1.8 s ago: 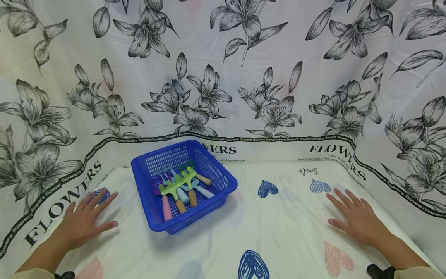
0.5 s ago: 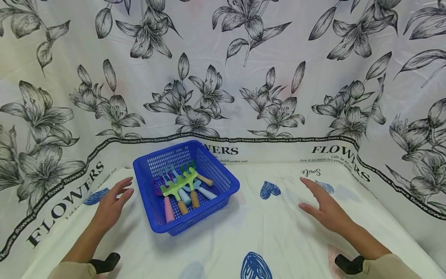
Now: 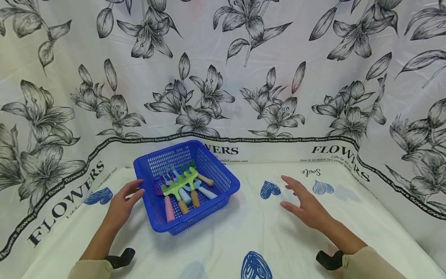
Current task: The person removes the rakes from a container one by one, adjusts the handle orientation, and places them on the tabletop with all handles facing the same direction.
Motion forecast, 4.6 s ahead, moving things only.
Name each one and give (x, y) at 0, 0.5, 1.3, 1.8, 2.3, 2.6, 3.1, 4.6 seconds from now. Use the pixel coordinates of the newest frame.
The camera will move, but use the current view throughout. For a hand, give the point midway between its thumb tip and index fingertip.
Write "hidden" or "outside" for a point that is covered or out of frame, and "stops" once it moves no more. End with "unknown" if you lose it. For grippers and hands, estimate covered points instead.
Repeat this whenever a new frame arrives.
right hand: (277, 192) (253, 187) (230, 180) (208, 176) (190, 176) (187, 174) (179, 179) (179, 198)

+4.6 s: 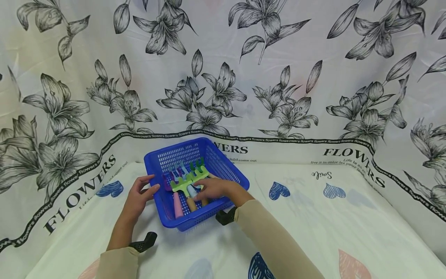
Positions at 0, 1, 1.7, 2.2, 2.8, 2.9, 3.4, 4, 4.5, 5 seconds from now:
light green rake with wooden handle: (201, 181) (200, 180) (203, 178) (205, 176) (216, 177) (219, 177) (230, 165) (244, 162) (252, 171) (257, 178)
right hand: (188, 195) (191, 183) (199, 172) (203, 171) (222, 176) (226, 176) (242, 171) (253, 165) (255, 176) (255, 184)

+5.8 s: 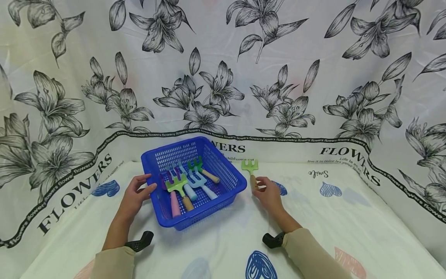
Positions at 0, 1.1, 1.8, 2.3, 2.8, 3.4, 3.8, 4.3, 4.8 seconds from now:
right hand: (250, 186) (250, 183) (240, 161) (225, 163) (215, 167) (204, 173) (198, 179) (196, 193) (197, 198)

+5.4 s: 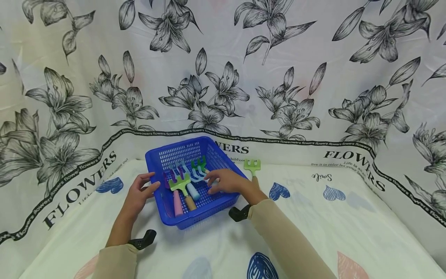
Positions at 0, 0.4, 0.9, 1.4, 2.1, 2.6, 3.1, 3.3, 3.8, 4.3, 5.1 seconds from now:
light blue plastic rake: (204, 179) (206, 176) (207, 174) (209, 173) (215, 162) (234, 152) (254, 152) (260, 157) (268, 168) (274, 174) (278, 174)
right hand: (201, 187) (204, 177) (208, 171) (214, 163) (224, 155) (242, 150) (259, 154) (262, 159) (270, 170) (275, 175) (285, 180)

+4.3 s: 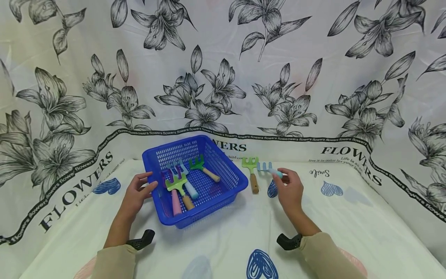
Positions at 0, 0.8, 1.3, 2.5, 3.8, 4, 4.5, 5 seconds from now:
right hand: (273, 172) (282, 177) (278, 189) (273, 193) (250, 170) (243, 168) (223, 165) (209, 166)

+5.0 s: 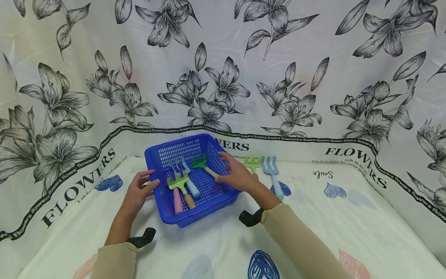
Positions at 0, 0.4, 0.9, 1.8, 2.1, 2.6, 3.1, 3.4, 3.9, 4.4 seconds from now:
right hand: (212, 165) (205, 169) (203, 177) (201, 183) (201, 185) (200, 189) (201, 179) (204, 174) (207, 165) (210, 170)

